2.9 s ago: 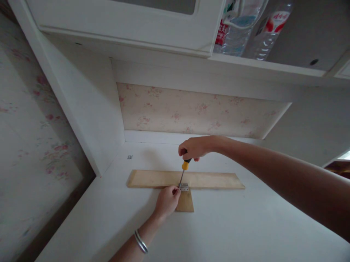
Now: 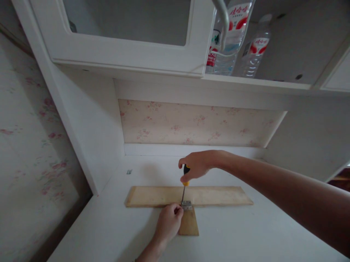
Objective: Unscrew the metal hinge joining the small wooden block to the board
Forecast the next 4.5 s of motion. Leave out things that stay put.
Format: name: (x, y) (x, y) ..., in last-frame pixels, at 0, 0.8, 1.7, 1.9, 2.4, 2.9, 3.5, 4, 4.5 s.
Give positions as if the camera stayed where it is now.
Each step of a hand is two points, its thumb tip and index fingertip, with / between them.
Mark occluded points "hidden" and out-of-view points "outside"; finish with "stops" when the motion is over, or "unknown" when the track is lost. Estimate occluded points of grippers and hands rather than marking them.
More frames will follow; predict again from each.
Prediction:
left hand: (181, 208)/(184, 212) (180, 203)/(183, 213) (180, 207)/(183, 215) (180, 206)/(184, 215) (181, 206)/(183, 215) (181, 206)/(184, 214) (176, 201)/(176, 199) (180, 198)/(176, 191) (179, 200)/(177, 193)
right hand: (186, 180)/(182, 170) (179, 175)/(184, 171) (189, 180)/(183, 175) (178, 175)/(189, 173) (189, 178)/(190, 175) (188, 182)/(178, 172) (184, 173)/(190, 172) (181, 173)/(192, 172) (180, 178)/(186, 173)

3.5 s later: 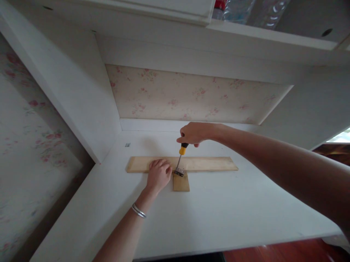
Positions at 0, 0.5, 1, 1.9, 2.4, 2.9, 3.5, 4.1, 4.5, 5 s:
right hand: (179, 143)/(185, 143) (176, 143)/(187, 143) (175, 147)/(181, 143) (181, 148)/(184, 145) (181, 147)/(179, 144) (176, 144)/(186, 145) (175, 149)/(179, 142) (182, 152)/(174, 143) (186, 149)/(180, 148) (181, 146)/(182, 143)

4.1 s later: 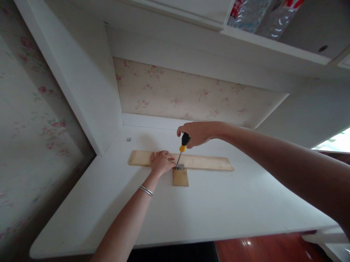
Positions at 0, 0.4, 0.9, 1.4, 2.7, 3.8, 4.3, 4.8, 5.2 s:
right hand: (186, 147)/(179, 138) (191, 144)/(184, 143) (187, 141)/(187, 139) (189, 142)/(190, 141) (186, 140)/(179, 139) (186, 149)/(179, 140) (181, 142)/(185, 142) (182, 146)/(180, 139) (180, 142)/(183, 138)

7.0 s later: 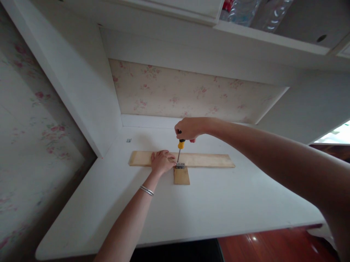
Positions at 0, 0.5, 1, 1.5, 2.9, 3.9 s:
yellow and black screwdriver: (180, 146) (181, 144) (204, 152) (203, 177) (194, 179) (199, 175)
small metal screw: (178, 163) (178, 162) (179, 163) hidden (125, 144) hidden
right hand: (180, 140)/(181, 139) (185, 139)/(180, 136) (214, 151)/(211, 148) (210, 187)/(206, 179) (198, 190)/(198, 185) (207, 184)/(206, 180)

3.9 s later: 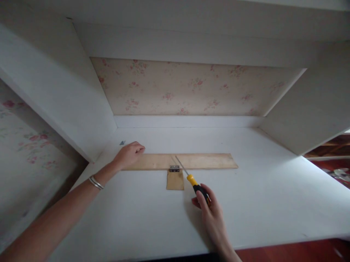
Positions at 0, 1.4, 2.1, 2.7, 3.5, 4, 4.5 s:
yellow and black screwdriver: (192, 180) (194, 181) (201, 178) (201, 179) (199, 177) (202, 177) (182, 173)
metal hinge: (174, 169) (131, 143) stops
long wooden board: (178, 161) (178, 161) (180, 161) (170, 143) (153, 129) stops
small wooden block: (175, 180) (175, 180) (175, 180) (175, 180) (175, 180) (176, 180) (151, 153)
left hand: (143, 149)/(144, 150) (130, 142)/(130, 143) (166, 173)/(171, 158) (163, 149)/(171, 140) (147, 133)/(154, 127) (177, 185)/(181, 171) (150, 158)/(154, 154)
right hand: (199, 193)/(200, 186) (203, 193)/(202, 187) (210, 192)/(209, 185) (212, 193)/(209, 186) (209, 189)/(206, 186) (212, 190)/(209, 185) (185, 186)/(183, 175)

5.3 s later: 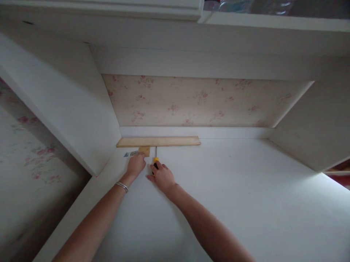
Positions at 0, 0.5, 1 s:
left hand: (141, 159)/(145, 158) (143, 159)/(146, 155) (176, 187)/(168, 200)
right hand: (148, 177)/(151, 166) (160, 187)/(160, 172) (183, 197)/(194, 209)

